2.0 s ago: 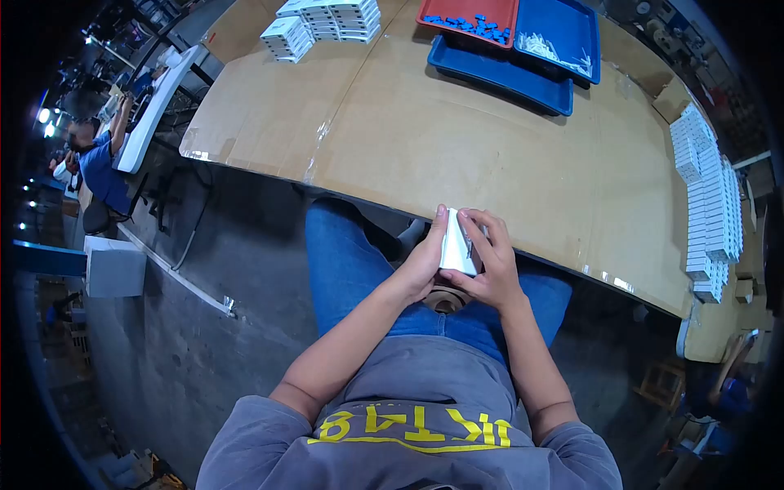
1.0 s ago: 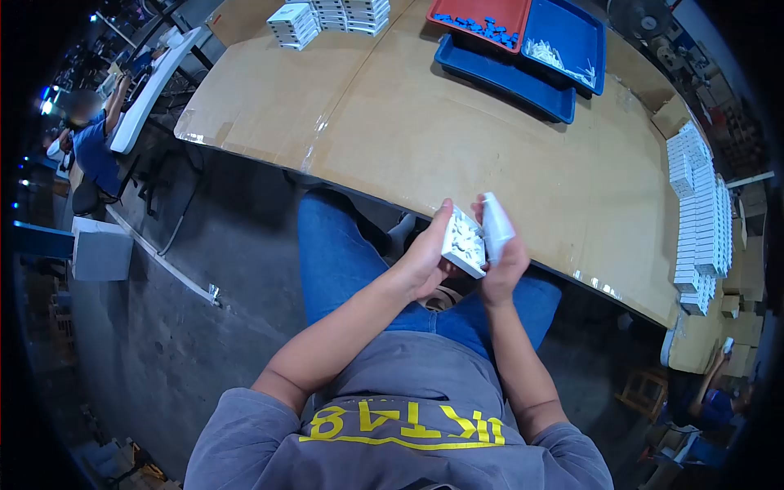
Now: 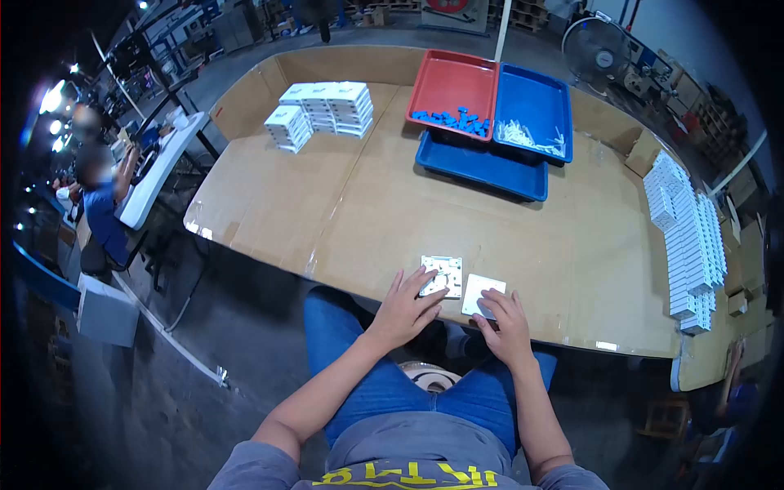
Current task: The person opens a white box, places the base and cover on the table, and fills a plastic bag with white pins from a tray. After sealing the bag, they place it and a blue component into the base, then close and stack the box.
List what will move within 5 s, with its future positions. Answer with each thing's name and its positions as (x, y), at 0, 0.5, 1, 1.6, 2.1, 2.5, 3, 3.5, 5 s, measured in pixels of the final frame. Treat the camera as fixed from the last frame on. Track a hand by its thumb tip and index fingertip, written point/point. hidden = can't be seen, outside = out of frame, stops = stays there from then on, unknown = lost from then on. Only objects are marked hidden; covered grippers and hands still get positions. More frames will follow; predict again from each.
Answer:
white box base: (441, 277) (445, 238) stops
white box cover: (484, 295) (487, 246) stops
small clear plastic bag: hidden hidden hidden (447, 145) (464, 151) (460, 273) (456, 293) (453, 309) (462, 336)
left hand: (438, 310)/(443, 290) (449, 262)/(442, 246) (449, 261)/(441, 243) (449, 261)/(440, 241) (448, 260)/(438, 234) (448, 265)/(461, 264) (443, 277)/(463, 277) (462, 307)/(461, 309) (459, 313)/(472, 326)
right hand: (477, 318)/(483, 306) (483, 251)/(487, 245) (439, 153)/(454, 150) (443, 149)/(452, 153) (470, 149)/(470, 146) (469, 266)/(466, 261) (455, 305)/(447, 310) (474, 309)/(468, 298) (479, 315)/(458, 307)

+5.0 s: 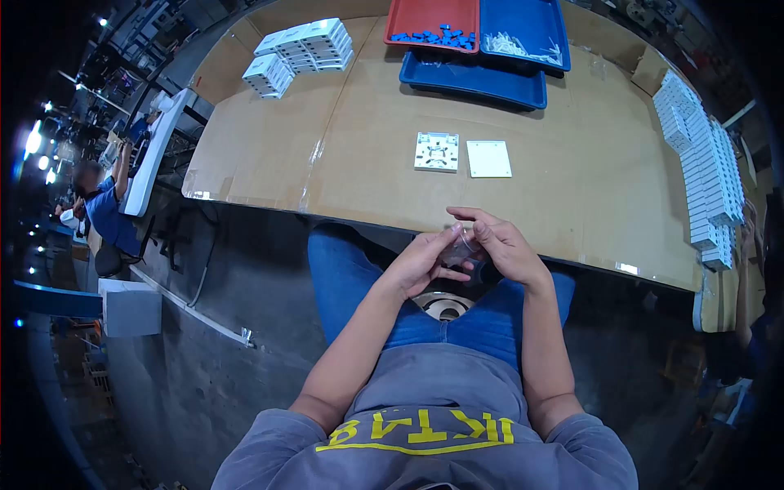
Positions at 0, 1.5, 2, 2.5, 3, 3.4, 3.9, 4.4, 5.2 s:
small clear plastic bag: (462, 250) (441, 173) (444, 173) (444, 174) (445, 183) (448, 190) (445, 192) (444, 192) (448, 184)
white pin: hidden hidden hidden (531, 21) (496, 129) (452, 175) hidden hidden hidden
left hand: (456, 225)/(474, 241) (426, 157)/(453, 161) (430, 154)/(460, 159) (432, 155)/(462, 159) (432, 159)/(464, 166) (439, 171)/(461, 180) (439, 173)/(458, 179) (436, 173)/(458, 182) (435, 164)/(468, 172)
right hand: (475, 222)/(454, 217) (558, 60)/(552, 56) (543, 59)/(544, 58) (537, 18)/(535, 21) (498, 131)/(495, 128) (464, 174)/(464, 169) (452, 171)/(450, 176) (445, 165)/(447, 181) (545, 56)/(541, 54)

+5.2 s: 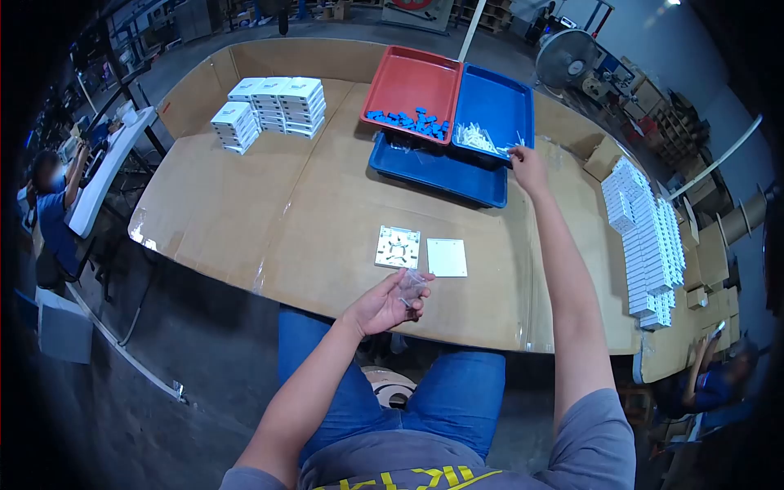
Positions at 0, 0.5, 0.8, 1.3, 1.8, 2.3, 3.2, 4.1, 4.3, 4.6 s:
white pin: hidden hidden (504, 145) (516, 122) (448, 256) (413, 284) hidden hidden hidden hidden
right hand: (513, 155)/(509, 151) (505, 150)/(506, 145) (507, 146)/(510, 146) (522, 124)/(518, 125) (455, 258)/(451, 252) (422, 285)/(417, 279) (408, 279)/(402, 289) (535, 152)/(532, 149) (530, 152)/(526, 151) (526, 151)/(523, 150)

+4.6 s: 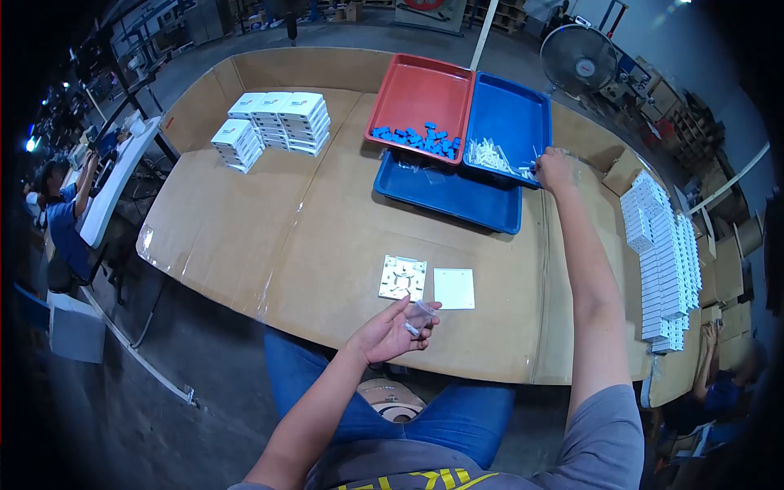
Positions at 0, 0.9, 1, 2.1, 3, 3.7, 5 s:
white pin: hidden (542, 135) (540, 143) (418, 315) hidden hidden hidden
left hand: (405, 294)/(438, 305) (406, 295)/(439, 306) (407, 296)/(439, 306) (406, 310)/(429, 316) (402, 309)/(423, 317) (399, 304)/(433, 312) (407, 301)/(437, 308)
right hand: (542, 169)/(540, 168) (544, 142)/(541, 142) (543, 148)/(539, 148) (427, 317)/(426, 312) (411, 312)/(406, 318) (441, 255)/(436, 259) (531, 139)/(528, 137)

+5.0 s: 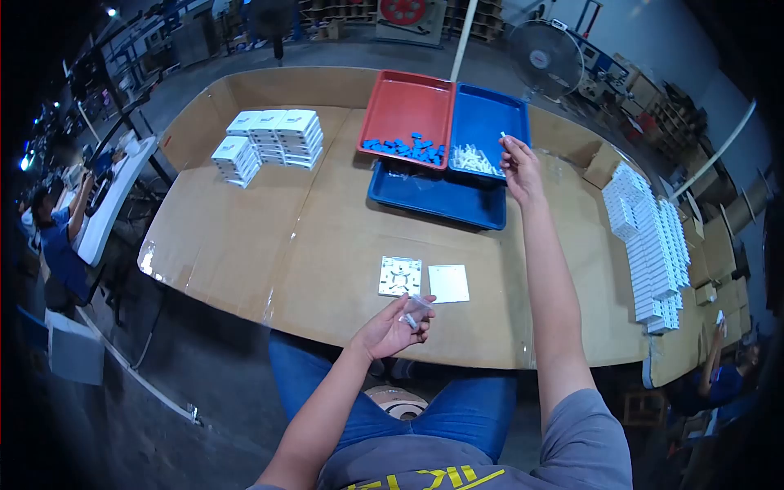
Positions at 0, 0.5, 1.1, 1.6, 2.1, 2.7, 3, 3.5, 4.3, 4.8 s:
white pin: (503, 136) (454, 284) (418, 309) hidden hidden hidden hidden hidden hidden hidden
white pin: hidden hidden hidden hidden hidden hidden hidden hidden (516, 138) (452, 306)
left hand: (405, 294)/(434, 299) (401, 298)/(430, 302) (404, 304)/(426, 309) (405, 306)/(424, 312) (403, 307)/(423, 312) (401, 299)/(432, 305) (403, 298)/(433, 304) (406, 296)/(435, 302) (404, 298)/(431, 303) (396, 313)/(424, 307)
right hand: (508, 140)/(506, 138) (459, 289)/(457, 278) (427, 308)/(426, 303) (418, 309)/(413, 310) (415, 305)/(409, 311) (479, 204)/(477, 204) (524, 172)/(521, 167) (514, 169)/(513, 166) (519, 136)/(518, 128) (470, 302)/(473, 296)

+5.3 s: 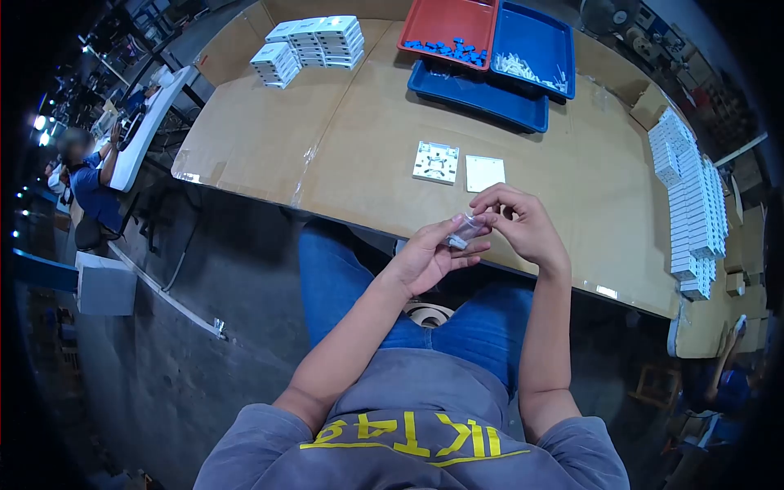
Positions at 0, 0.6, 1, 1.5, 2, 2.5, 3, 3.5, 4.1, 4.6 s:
small clear plastic bag: (464, 232) (452, 232) (458, 220) (452, 227) (449, 226) (446, 234) (444, 235) (449, 236) stops
left hand: (455, 213)/(479, 219) (447, 215)/(470, 224) (452, 221)/(457, 216) (444, 222)/(447, 214) (437, 219)/(443, 216) (436, 222)/(439, 218) (447, 230)/(447, 223) (452, 231)/(454, 224) (445, 225)/(449, 223) (439, 222)/(451, 227)
right hand: (483, 216)/(479, 212) (469, 235)/(461, 228) (470, 220)/(472, 200) (462, 226)/(462, 217) (463, 225)/(463, 220) (458, 228)/(459, 223) (457, 234)/(458, 228) (462, 232)/(463, 226) (459, 233)/(462, 230) (461, 237)/(463, 233)

